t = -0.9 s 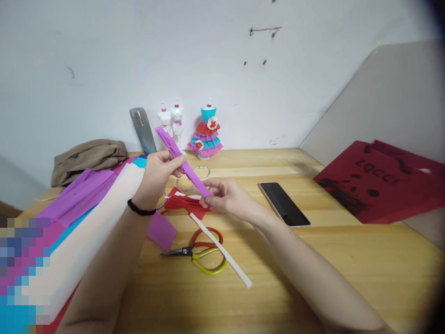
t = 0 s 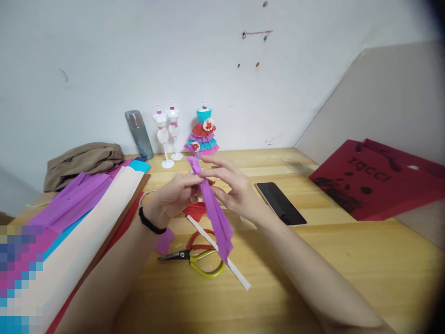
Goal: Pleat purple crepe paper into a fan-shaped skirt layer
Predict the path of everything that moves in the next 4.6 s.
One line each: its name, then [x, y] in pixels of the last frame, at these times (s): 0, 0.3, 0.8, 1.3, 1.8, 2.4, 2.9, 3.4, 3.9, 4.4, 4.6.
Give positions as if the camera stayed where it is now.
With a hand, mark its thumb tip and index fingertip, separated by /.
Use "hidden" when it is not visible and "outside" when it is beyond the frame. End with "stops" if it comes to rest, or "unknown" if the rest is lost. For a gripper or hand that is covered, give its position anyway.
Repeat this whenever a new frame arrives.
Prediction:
pleated purple crepe paper: [210, 204] [213, 194] [212, 179] [207, 180] stops
right hand: [209, 185]/[198, 175] [210, 185]/[206, 187] [210, 179]/[214, 179] [207, 183]/[207, 187] [207, 180]/[210, 181] [203, 183]/[202, 182] [209, 185]/[211, 189] [210, 187]/[207, 191] [210, 185]/[210, 191] [209, 186]/[207, 191] [207, 189]/[205, 191]

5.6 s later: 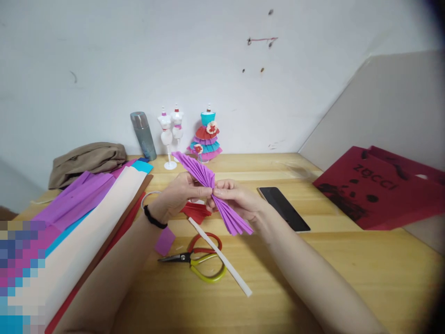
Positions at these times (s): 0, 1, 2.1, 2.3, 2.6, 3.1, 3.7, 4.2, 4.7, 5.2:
pleated purple crepe paper: [212, 186] [208, 177] [213, 196] [214, 196] [215, 191] [210, 178] [214, 177] [213, 178] stops
left hand: [215, 191]/[213, 195] [213, 184]/[205, 185] [212, 205]/[217, 207] [213, 205]/[220, 206] [214, 199]/[221, 198] [216, 182]/[213, 185] [218, 178]/[215, 186] [218, 180]/[212, 177] [211, 178]/[208, 186] [213, 180]/[208, 186]
right hand: [213, 192]/[213, 198] [214, 180]/[214, 182] [219, 177]/[217, 186] [218, 179]/[216, 187] [219, 175]/[218, 185] [214, 180]/[212, 176] [213, 179]/[215, 177] [213, 180]/[215, 179] [210, 183]/[212, 181] [211, 182]/[211, 184]

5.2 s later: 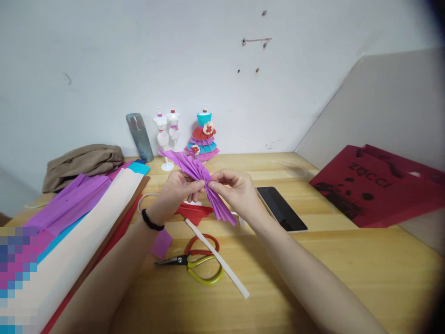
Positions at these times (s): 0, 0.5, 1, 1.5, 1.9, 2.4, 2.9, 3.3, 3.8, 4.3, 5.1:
pleated purple crepe paper: [207, 180] [206, 180] [203, 180] [203, 179] [204, 176] [203, 176] [202, 179] [201, 179] [197, 178] [193, 182] [219, 172]
left hand: [208, 181]/[203, 188] [208, 183]/[205, 187] [206, 182]/[202, 187] [208, 181]/[204, 189] [209, 180]/[206, 190] [209, 180]/[206, 190] [203, 178]/[197, 189] [202, 179]/[197, 188] [209, 184]/[204, 194] [203, 180]/[202, 167] [210, 196]/[222, 189]
right hand: [206, 183]/[206, 185] [208, 183]/[210, 185] [207, 184]/[210, 189] [207, 185]/[204, 190] [211, 181]/[206, 186] [210, 184]/[204, 188] [210, 183]/[206, 180] [210, 184]/[203, 186] [208, 185]/[202, 191] [211, 176]/[204, 190] [218, 172]/[211, 175]

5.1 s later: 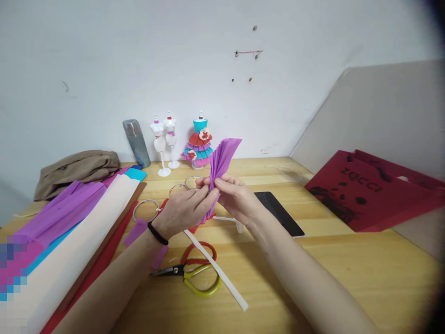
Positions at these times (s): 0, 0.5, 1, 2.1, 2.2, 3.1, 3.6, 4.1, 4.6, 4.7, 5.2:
pleated purple crepe paper: [215, 178] [210, 204] [204, 202] [203, 188] [202, 190] [200, 196] [200, 195] [203, 195] [203, 193] [203, 193] [199, 174]
left hand: [206, 202]/[218, 196] [204, 211]/[223, 193] [205, 209]/[217, 190] [198, 180]/[205, 179] [194, 177]/[202, 173] [202, 192]/[203, 184] [203, 194]/[204, 183] [205, 199]/[205, 185] [207, 198]/[205, 179] [208, 196]/[205, 180] [203, 191]/[199, 182]
right hand: [213, 179]/[206, 182] [214, 205]/[204, 215] [210, 204]/[204, 218] [200, 192]/[204, 198] [199, 195]/[202, 200] [200, 200]/[192, 203] [202, 201]/[193, 202] [202, 202]/[195, 203] [203, 200]/[199, 204] [203, 198]/[200, 203] [209, 183]/[204, 184]

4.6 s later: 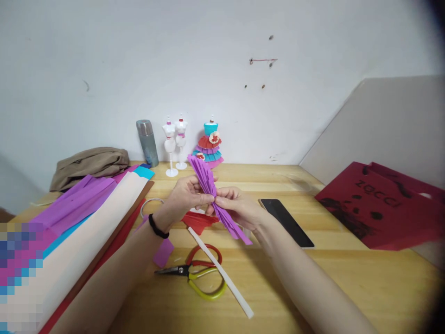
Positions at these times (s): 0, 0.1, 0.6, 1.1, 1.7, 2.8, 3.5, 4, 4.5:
pleated purple crepe paper: [213, 195] [213, 194] [210, 175] [207, 180] [213, 198] [214, 194] [211, 196] [200, 195] [189, 201]
left hand: [218, 199]/[216, 181] [219, 198]/[215, 182] [213, 192]/[209, 183] [198, 179]/[196, 177] [208, 187]/[213, 189] [218, 199]/[222, 197] [203, 198]/[206, 189] [183, 197]/[182, 204] [181, 226]/[181, 226]
right hand: [215, 201]/[209, 205] [214, 199]/[209, 204] [220, 186]/[215, 185] [217, 189]/[213, 189] [213, 205]/[209, 207] [215, 200]/[210, 207] [210, 202]/[212, 203] [206, 200]/[208, 203] [191, 207]/[191, 207]

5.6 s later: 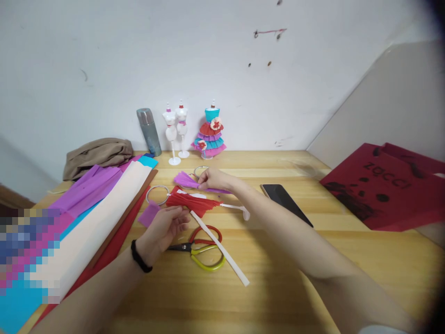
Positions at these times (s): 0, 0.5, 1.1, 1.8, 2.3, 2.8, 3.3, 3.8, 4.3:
pleated purple crepe paper: [197, 185] [210, 187] stops
left hand: [186, 209]/[187, 209] [207, 181]/[206, 188] [217, 183]/[210, 188] [213, 183]/[211, 187] [212, 182]/[207, 188] [212, 183]/[206, 190] [214, 186]/[209, 193] [217, 188]/[211, 192] [207, 176]/[206, 189]
right hand: [201, 190]/[201, 190] [209, 189]/[205, 191] [213, 200]/[210, 196] [213, 196]/[208, 198] [216, 192]/[214, 194] [216, 190]/[213, 194] [215, 198]/[217, 197] [216, 195]/[217, 198] [218, 194]/[218, 198]

